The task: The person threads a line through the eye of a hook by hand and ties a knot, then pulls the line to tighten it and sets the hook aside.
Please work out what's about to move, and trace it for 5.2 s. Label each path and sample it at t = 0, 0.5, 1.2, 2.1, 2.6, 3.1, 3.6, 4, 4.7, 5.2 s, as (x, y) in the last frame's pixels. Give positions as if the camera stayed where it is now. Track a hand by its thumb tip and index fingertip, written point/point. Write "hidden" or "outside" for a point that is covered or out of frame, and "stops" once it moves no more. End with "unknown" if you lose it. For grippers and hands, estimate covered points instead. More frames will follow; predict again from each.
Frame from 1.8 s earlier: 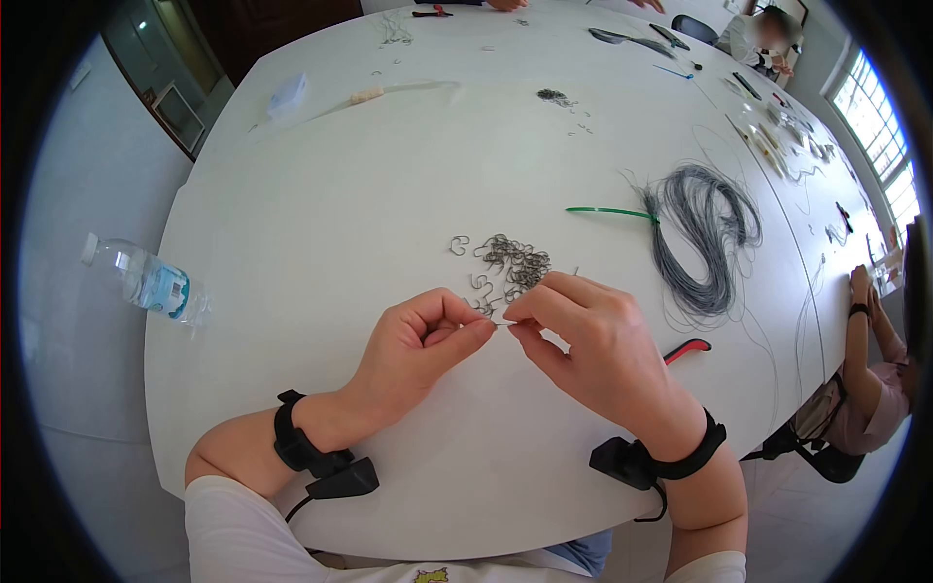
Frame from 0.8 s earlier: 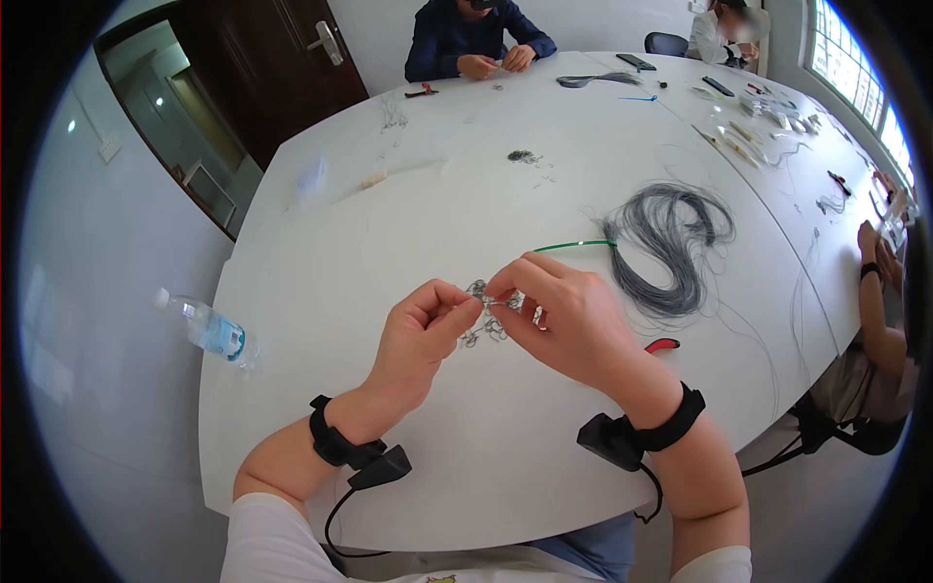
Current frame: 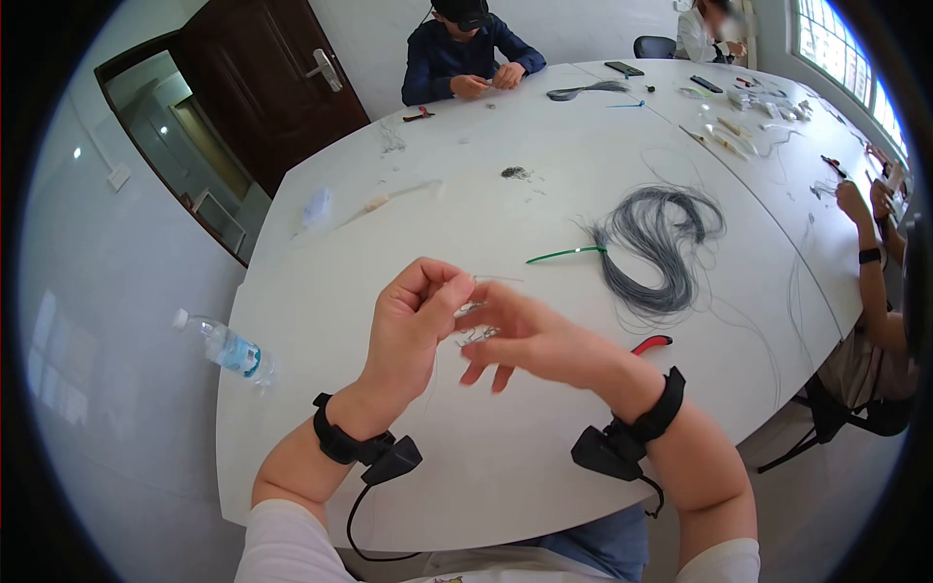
single strand of gray fishing line: (497, 278) (430, 294) (504, 384) (491, 380) (488, 380) (490, 384) (476, 384) stops
left hand: (462, 279)/(458, 288) (413, 296)/(409, 303) (469, 369)/(466, 371) (468, 367)/(462, 368) unknown
right hand: (469, 347)/(454, 315) (662, 182)/(642, 191) (504, 331)/(492, 315) (488, 346)/(487, 341) (494, 352)/(492, 348) (496, 358)/(492, 354) (484, 360)/(485, 357) (483, 357)/(486, 355) (486, 355)/(489, 352) (487, 359)/(494, 355)

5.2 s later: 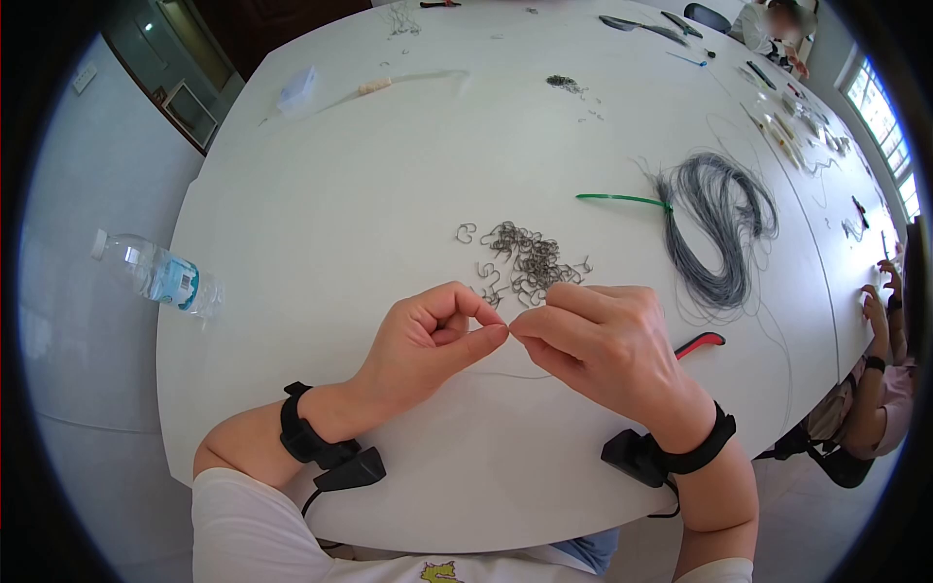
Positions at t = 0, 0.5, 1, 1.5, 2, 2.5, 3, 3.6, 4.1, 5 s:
single strand of gray fishing line: (522, 377) (515, 378) (517, 349) (512, 354) (504, 363) (505, 364) (537, 332) (598, 239) (589, 337) (560, 393)
left hand: (498, 332)/(489, 331) (479, 311)/(491, 302) (499, 335)/(506, 323) (496, 340)/(486, 337) (497, 341)/(484, 342) (500, 337)/(491, 338) (489, 335)/(477, 336) (550, 259)/(535, 264) (534, 292)/(545, 291) (529, 272)/(532, 273)
right hand: (534, 336)/(552, 337) (536, 340)/(550, 338) (536, 340)/(557, 341) (535, 343)/(554, 347) (545, 359)/(544, 356) (537, 341)/(543, 341) (564, 329)/(563, 309) (577, 298)/(582, 298) (619, 297)/(631, 303) (558, 300)/(559, 305)

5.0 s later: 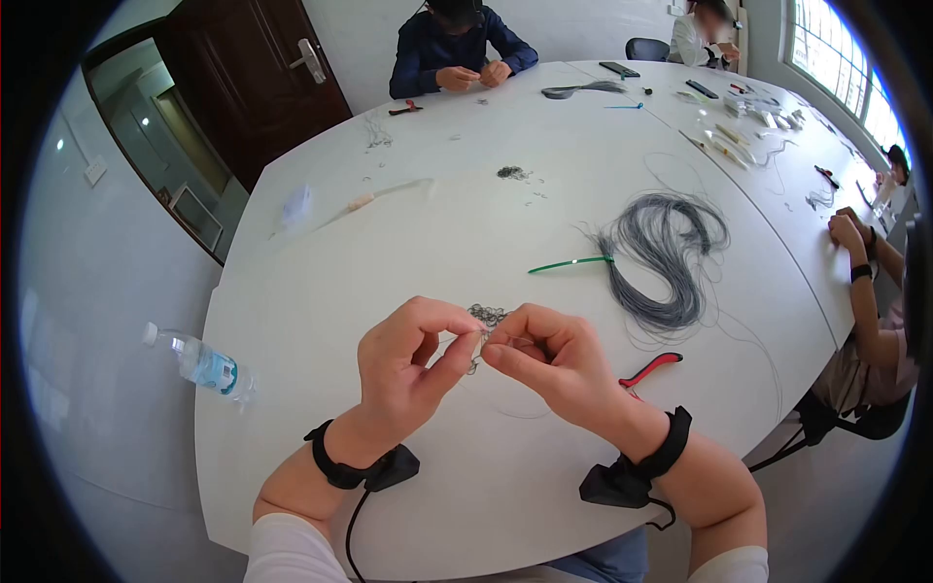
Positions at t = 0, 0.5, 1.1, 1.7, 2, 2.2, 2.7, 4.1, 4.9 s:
single strand of gray fishing line: (503, 414) (509, 419) (490, 413) (491, 392) (491, 394) (489, 392) (491, 377) (506, 387) (505, 400)
right hand: (490, 351)/(496, 355) (483, 361)/(489, 357) (474, 365)/(477, 354) (514, 356)/(515, 353) (512, 357)/(512, 356) (513, 362)/(510, 358) (527, 339)/(524, 330) (556, 296)/(562, 285) (515, 338)/(524, 332)

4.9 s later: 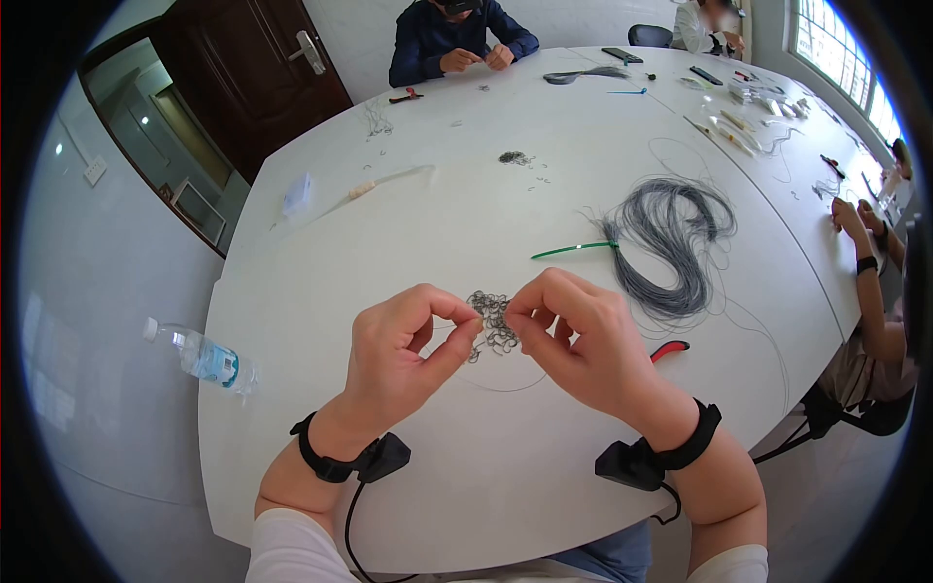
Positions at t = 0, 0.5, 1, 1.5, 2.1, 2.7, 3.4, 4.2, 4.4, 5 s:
single strand of gray fishing line: (507, 389) (508, 390) (504, 385) (512, 381) (490, 391) (519, 362) (481, 340) (492, 373) (492, 373) (511, 367)
right hand: (518, 325)/(527, 319) (514, 318)/(523, 306) (511, 332)/(526, 309) (525, 314)/(534, 309) (488, 347)/(497, 344) (529, 327)/(535, 321) (491, 350)/(505, 344) (508, 344)/(508, 339) (511, 346)/(506, 338) (524, 318)/(528, 314)

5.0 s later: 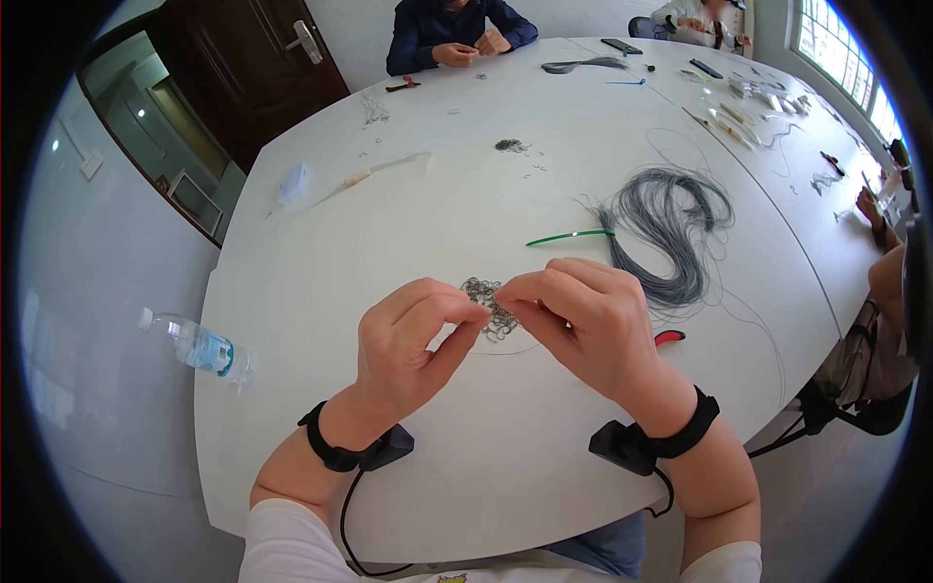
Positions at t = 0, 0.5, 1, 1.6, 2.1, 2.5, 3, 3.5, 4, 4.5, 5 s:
single strand of gray fishing line: (504, 353) (503, 367) (485, 331) (492, 350) (482, 359) (483, 360) (480, 350) (480, 374) stops
left hand: (478, 312)/(475, 314) (476, 315)/(477, 311) (464, 305)/(468, 304) (475, 315)/(476, 311) (460, 299)/(458, 299) (466, 312)/(462, 312) (464, 308)/(463, 308) stops
right hand: (518, 303)/(522, 299) (504, 303)/(507, 303) (511, 327)/(511, 331) (516, 303)/(520, 302) (515, 333)/(519, 333) (504, 335)/(507, 334) (490, 338)/(484, 298) (496, 307)/(487, 312) (497, 308)/(502, 312) stops

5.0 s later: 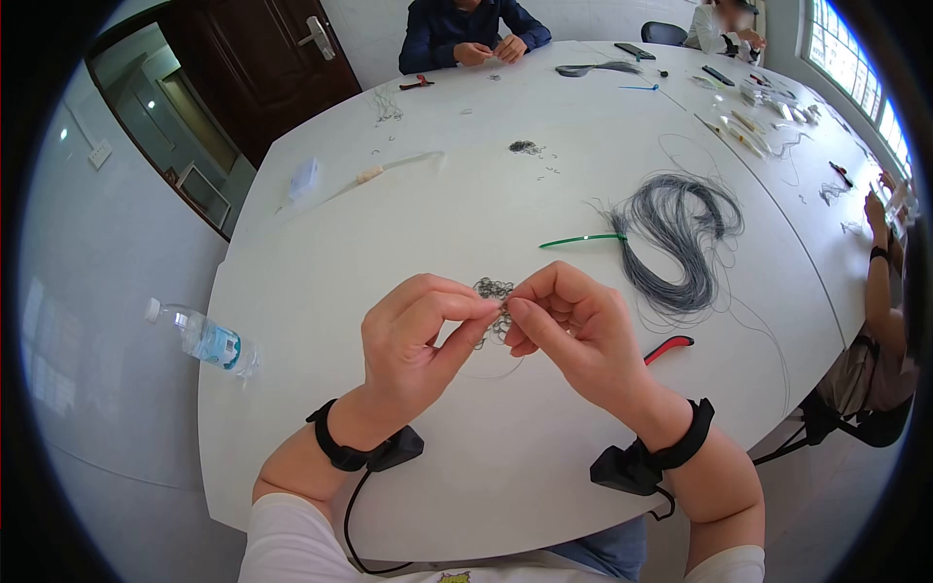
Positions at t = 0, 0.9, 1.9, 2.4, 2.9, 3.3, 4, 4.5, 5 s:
small metal fishing hook: (501, 303) (501, 305) (434, 401) (432, 404) (440, 404) (440, 406) (440, 407) (440, 399) (447, 403)
single strand of gray fishing line: (497, 376) (502, 380) (436, 435) (440, 432) (433, 382) (433, 389) (433, 390) (456, 394) (470, 395)
left hand: (487, 309)/(486, 309) (486, 313)/(484, 313) (424, 405)/(420, 408) (425, 410)/(421, 409) (433, 412)/(429, 408) stops
right hand: (517, 305)/(516, 309) (512, 319)/(520, 312) (442, 407)/(449, 397) (439, 406)/(442, 407) (451, 406)/(456, 401) (452, 410)/(456, 402) (452, 411)/(455, 403) (472, 392)/(474, 387) (483, 366)/(488, 363)

